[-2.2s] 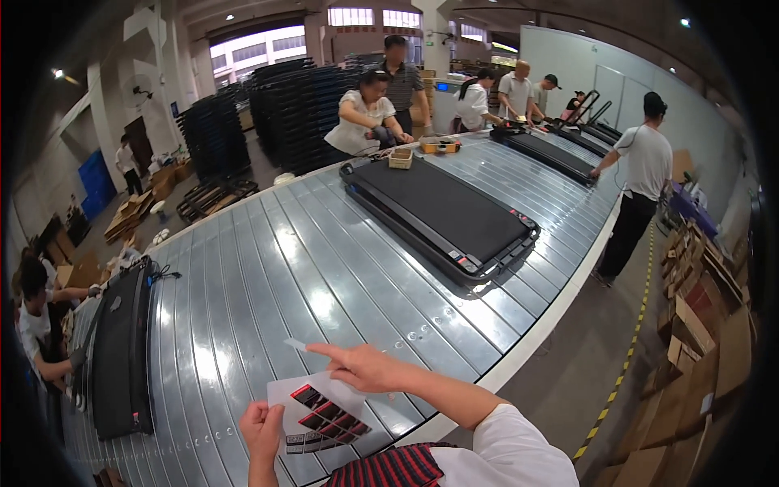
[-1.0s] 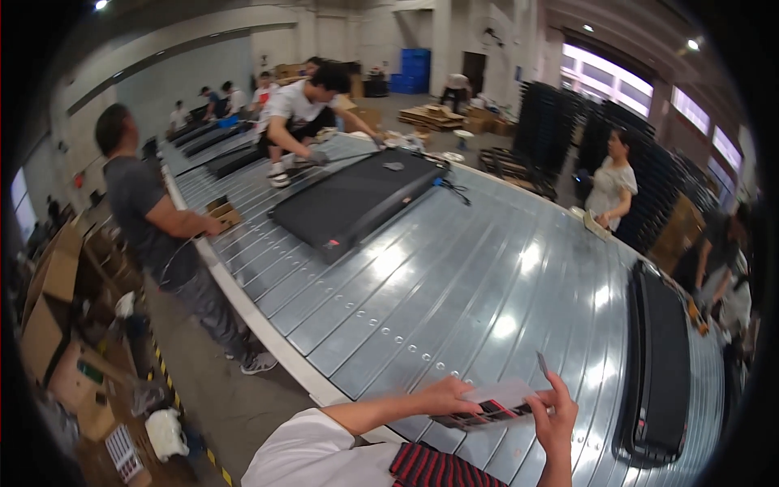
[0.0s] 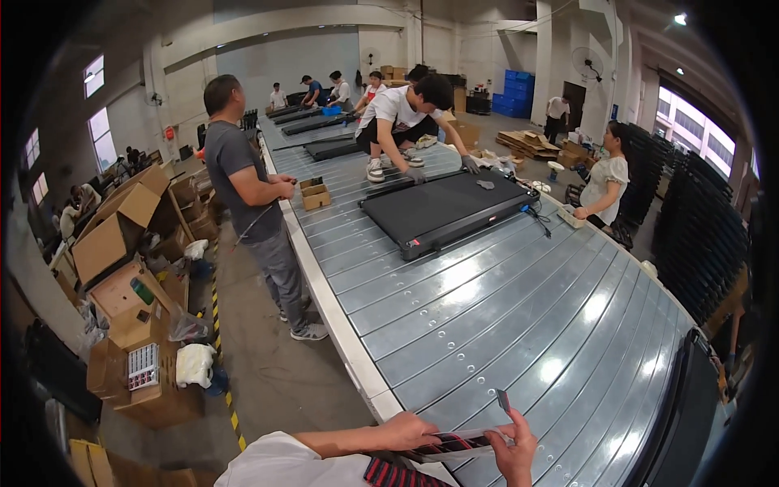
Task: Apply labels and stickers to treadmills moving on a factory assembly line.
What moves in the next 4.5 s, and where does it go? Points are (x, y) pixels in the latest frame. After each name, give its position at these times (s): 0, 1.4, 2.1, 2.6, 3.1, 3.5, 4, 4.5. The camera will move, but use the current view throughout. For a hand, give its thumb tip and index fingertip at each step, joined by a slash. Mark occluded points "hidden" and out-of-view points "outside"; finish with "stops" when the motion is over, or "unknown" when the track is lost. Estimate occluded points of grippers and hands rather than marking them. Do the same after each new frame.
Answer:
white sticker sheets with red-black and blue labels: (460, 443) (312, 343) (347, 308) (350, 282) (358, 293) (360, 294) (356, 290) (342, 285)
small red-black warning sticker: (503, 399) (327, 305) (366, 275) (371, 255) (381, 264) (378, 264) (377, 264) (364, 262)
left hand: (439, 442)/(431, 436) (306, 355)/(314, 349) (338, 317)/(346, 315) (347, 290)/(351, 290) (351, 301)/(357, 302) (349, 302)/(357, 304) (347, 294)/(357, 296) (339, 292)/(345, 291)
right hand: (488, 434)/(509, 410) (327, 334)/(329, 308) (360, 301)/(366, 278) (358, 274)/(370, 259) (368, 283)/(380, 268) (372, 286)/(379, 267) (365, 284)/(375, 268) (349, 278)/(364, 268)

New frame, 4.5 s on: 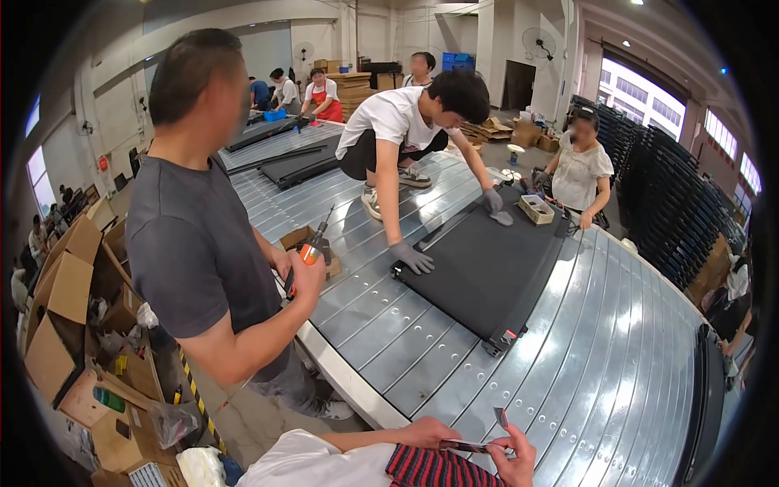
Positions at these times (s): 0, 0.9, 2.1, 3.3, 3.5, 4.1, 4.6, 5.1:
white sticker sheets with red-black and blue labels: (467, 447) (445, 442) (499, 472) (488, 461) (484, 443) (460, 393) (480, 353) (483, 353)
small red-black warning sticker: (502, 418) (464, 411) (545, 457) (556, 436) (569, 405) (536, 348) (522, 323) (522, 323)
left hand: (452, 447)/(459, 441) (437, 445)/(443, 440) (473, 473)/(482, 467) (458, 455)/(471, 452) (458, 436)/(469, 431) (450, 383)/(462, 382) (480, 348)/(482, 348) (489, 347)/(492, 347)
right hand: (492, 448)/(505, 425) (466, 447)/(476, 425) (522, 473)/(532, 453) (525, 461)/(536, 444) (548, 429)/(556, 422) (538, 366)/(536, 368) (523, 340)/(522, 342) (520, 340)/(521, 341)

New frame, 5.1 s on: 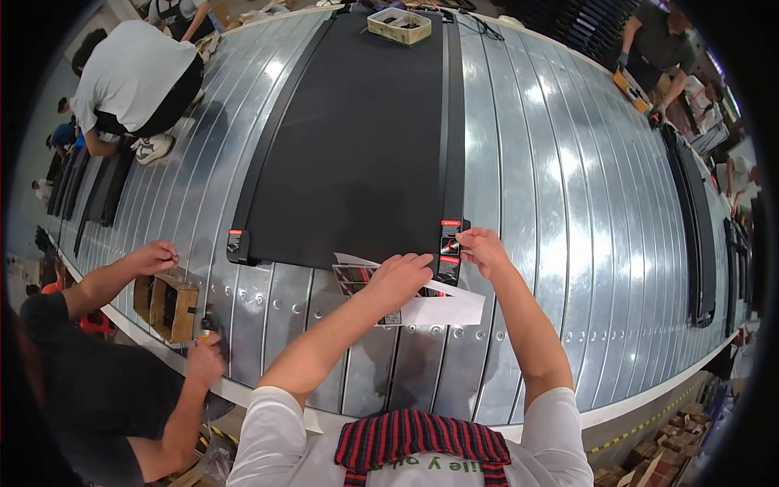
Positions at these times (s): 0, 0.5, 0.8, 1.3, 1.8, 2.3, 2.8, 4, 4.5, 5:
white sticker sheets with red-black and blue labels: (411, 297) (412, 300) (412, 301) (411, 301) (414, 298) (411, 313) (388, 389) (358, 399) (284, 395) (230, 390)
left hand: (415, 283)/(420, 279) (418, 281)/(421, 277) (419, 281)/(424, 276) (426, 281)/(427, 274) (427, 275)/(433, 270) (392, 314)/(384, 308) (326, 434)/(326, 415) (297, 446)/(293, 432) (257, 410)/(258, 392) (214, 400)/(217, 380)
right hand: (457, 236)/(459, 236) (457, 236)/(459, 237) (459, 234)/(460, 238) (459, 237)/(460, 238) (453, 238)/(474, 230) (488, 243)/(488, 251) (459, 339)/(457, 344) (442, 340)/(427, 350) (428, 344)/(417, 354) (329, 378)/(328, 369)

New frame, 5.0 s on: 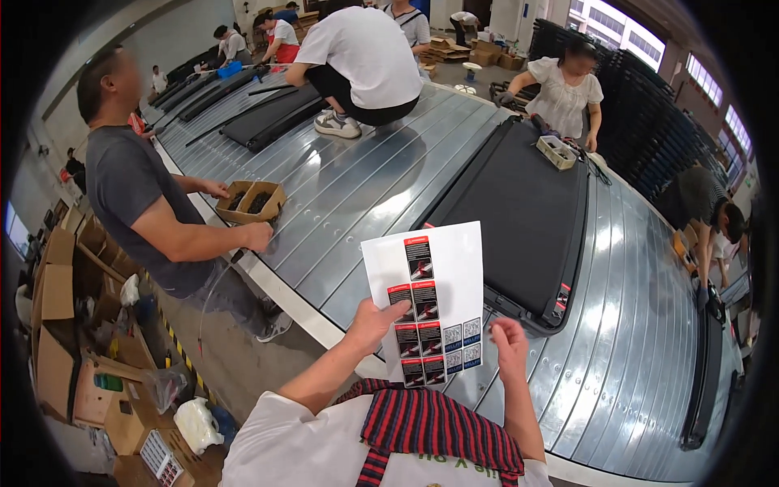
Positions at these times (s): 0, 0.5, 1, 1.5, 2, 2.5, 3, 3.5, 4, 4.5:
white sticker sheets with red-black and blue labels: (427, 304) (417, 296) (347, 244) (340, 236) (343, 223) (347, 224) (343, 223) (344, 222) (340, 219) (323, 212)
left hand: (408, 305)/(409, 296) (397, 304)/(401, 297) (325, 243)/(342, 242) (336, 235)/(349, 239) (338, 227)/(348, 231) (346, 232)/(352, 234) (341, 232)/(349, 235) (339, 230)/(350, 233) (329, 221)/(342, 223) (317, 220)/(329, 224)
right hand: (497, 325)/(491, 324) (412, 326)/(415, 311) (314, 304)/(310, 290) (327, 264)/(332, 247) (353, 259)/(358, 246) (356, 253)/(357, 242) (345, 256)/(345, 243) (341, 256)/(345, 246) (345, 248)/(345, 244) (322, 246)/(324, 235)

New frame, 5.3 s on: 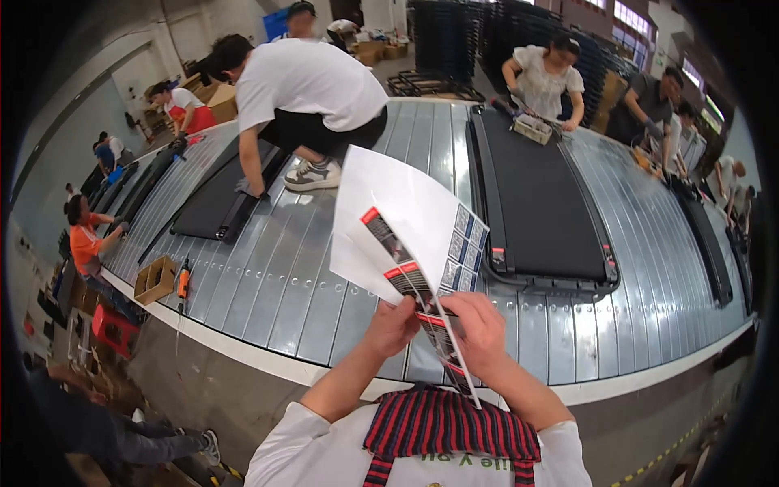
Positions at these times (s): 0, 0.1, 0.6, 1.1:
white sticker sheets with red-black and blue labels: (408, 256) (399, 257) (384, 265) (384, 268)
left hand: (407, 295)/(417, 281) (399, 298)/(412, 283) (391, 299)/(397, 284) (376, 278)/(375, 262)
right hand: (442, 322)/(447, 303) (433, 321)/(438, 305) (413, 319)/(416, 307) (454, 281)/(449, 285)

